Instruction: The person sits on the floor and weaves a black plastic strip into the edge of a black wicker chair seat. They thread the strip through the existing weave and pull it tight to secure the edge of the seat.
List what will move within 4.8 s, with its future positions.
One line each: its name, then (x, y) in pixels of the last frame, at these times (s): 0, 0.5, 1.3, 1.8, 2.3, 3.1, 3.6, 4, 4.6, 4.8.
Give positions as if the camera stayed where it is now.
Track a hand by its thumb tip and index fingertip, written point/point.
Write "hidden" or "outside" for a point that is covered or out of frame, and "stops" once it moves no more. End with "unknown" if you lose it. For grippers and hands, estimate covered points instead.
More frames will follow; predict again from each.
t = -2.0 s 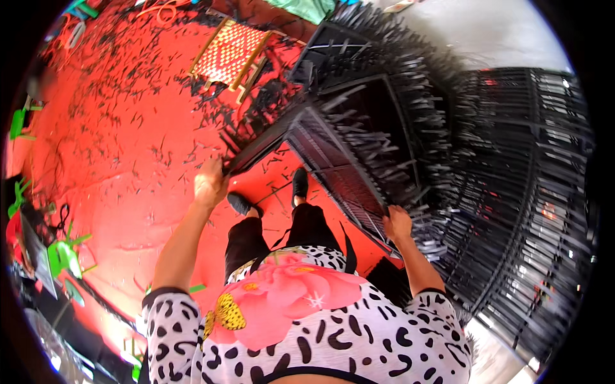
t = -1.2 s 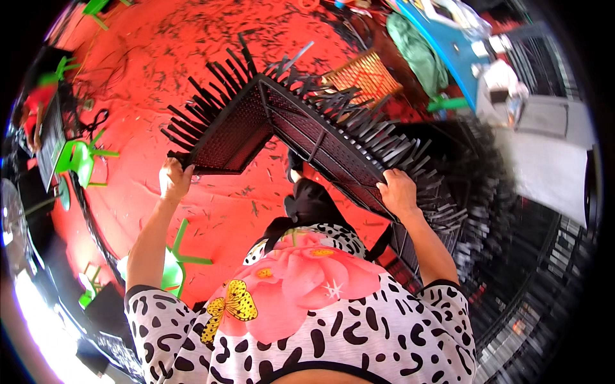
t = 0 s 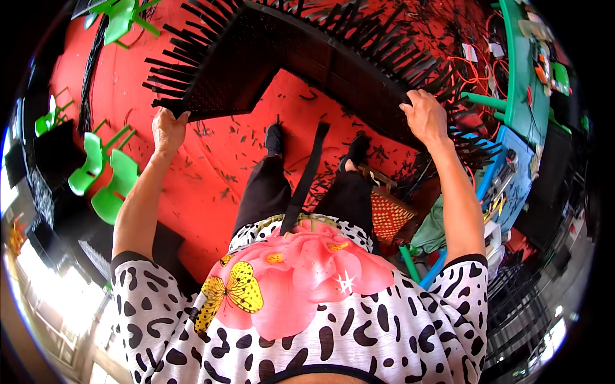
black wicker chair seat: (307, 60) (334, 74) (375, 85) (383, 90) (374, 95) (374, 88) (378, 88) (379, 91) (382, 92) (366, 87)
left hand: (189, 114)/(172, 124) (221, 137)/(212, 136) (295, 141)/(287, 131) (368, 156)/(365, 145) (357, 161)/(352, 152) stops
right hand: (405, 105)/(412, 100) (412, 100)/(419, 95) (429, 43)/(432, 34) (434, 41)/(439, 27) (431, 59)/(435, 42) (442, 70)/(449, 55) (443, 75)/(453, 61) (442, 75)/(452, 62) (443, 76)/(453, 65) (437, 80)/(447, 72)

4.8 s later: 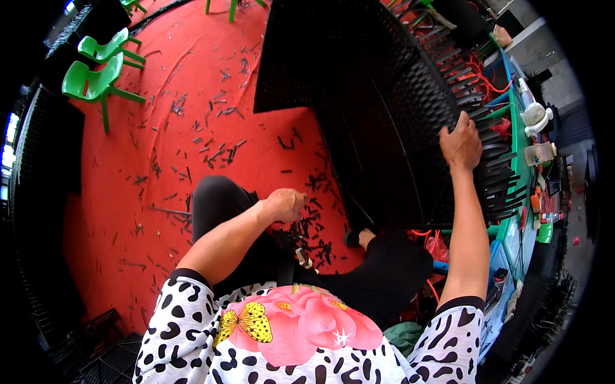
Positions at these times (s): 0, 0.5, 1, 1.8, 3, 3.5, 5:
black wicker chair seat: (365, 110) (365, 108) (372, 111) (390, 145) (393, 178) (398, 182) (354, 212)
left hand: (297, 218)/(300, 202) (293, 215)/(293, 202) (290, 217)/(292, 202) (295, 216)/(302, 198) (316, 216)/(319, 204) (332, 220)/(339, 204) (403, 185)/(407, 147)
right hand: (450, 126)/(464, 115) (452, 134)/(466, 120) (451, 134)/(463, 122) (456, 128)/(464, 113) (478, 238)/(487, 217) (478, 235)/(472, 219) (427, 154)/(427, 154)

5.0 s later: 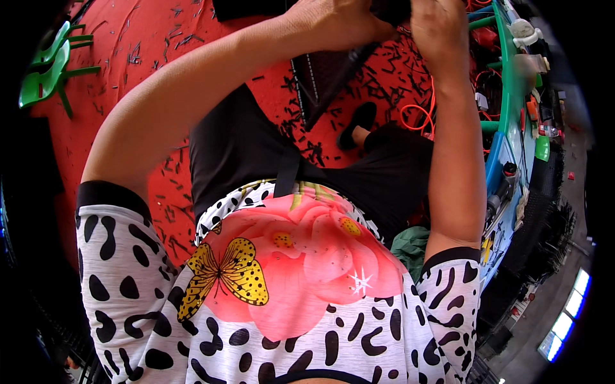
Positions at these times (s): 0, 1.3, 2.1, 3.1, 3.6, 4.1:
black wicker chair seat: (332, 58) (298, 3) (345, 61) (360, 62) (336, 48) (329, 28)
left hand: (384, 23)/outside (279, 165)/(279, 141) (197, 64)/(202, 30) (189, 54)/(201, 34) (197, 51)/(207, 31) (193, 26)/(199, 15)
right hand: outside outside (392, 19)/(378, 6) (431, 101)/(437, 98) (501, 89)/(498, 84) (485, 47)/(488, 51)

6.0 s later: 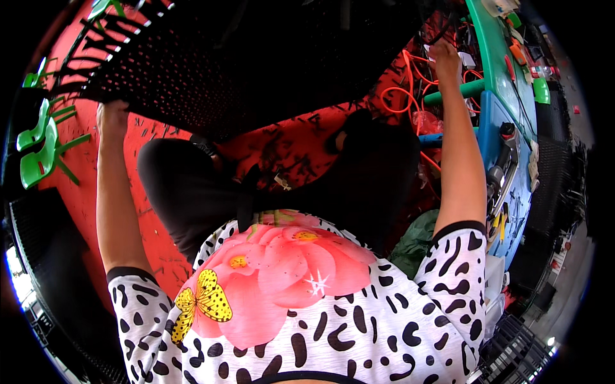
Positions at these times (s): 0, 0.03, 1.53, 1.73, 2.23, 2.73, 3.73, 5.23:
black wicker chair seat: (259, 58) (259, 56) (282, 60) (271, 40) (277, 1) (189, 38) (152, 48) (162, 27)
left hand: (121, 104)/(119, 84) (120, 107)/(118, 87) (132, 124)/(131, 123) (204, 138)/(203, 114) unknown
right hand: (433, 39)/(432, 40) (439, 33)/(433, 34) outside outside unknown

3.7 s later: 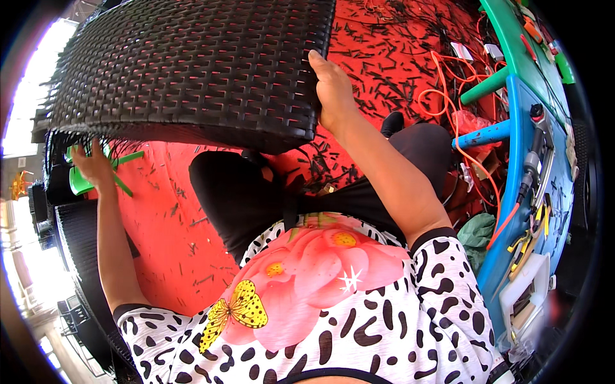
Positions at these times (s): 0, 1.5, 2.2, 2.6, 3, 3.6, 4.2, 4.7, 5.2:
black wicker chair seat: (197, 72) (203, 55) (195, 65) (196, 70) (192, 69) (235, 76) (277, 82) (363, 105) (394, 132)
left hand: (94, 136)/(74, 146) (208, 141)/(181, 102) (187, 158)/(167, 129) (183, 176)/(172, 149) (191, 181)/(180, 156) (190, 174)/(185, 146) (190, 159)/(191, 124) (253, 132)/(272, 100) (317, 146)/(333, 122)
right hand: (312, 51)/(295, 56) (241, 68)/(238, 63) (222, 104)/(222, 101) (227, 136)/(224, 128) (248, 154)/(238, 140) (398, 73)/(366, 66) (400, 118)/(388, 105) (430, 179)/(426, 170) (434, 197)/(431, 192)

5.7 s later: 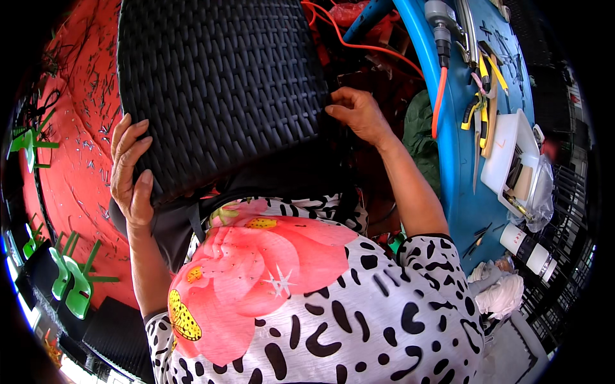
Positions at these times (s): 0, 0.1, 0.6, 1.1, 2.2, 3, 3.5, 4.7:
black wicker chair seat: (221, 88) (220, 90) (221, 92) (222, 92) (216, 92) (215, 96) (214, 95) (210, 94)
left hand: (148, 176)/(149, 140) (149, 176)/(150, 139) (149, 176)/(151, 138) (151, 176)/(153, 138) (155, 171)/(157, 137) (157, 168)/(159, 134) stops
right hand: (326, 109)/(331, 106) (326, 110)/(332, 105) (323, 113)/(336, 105) (318, 114)/(337, 106) (309, 120)/(325, 101) (292, 119)/(311, 111) (283, 122)/(303, 114) (266, 126)/(282, 117)

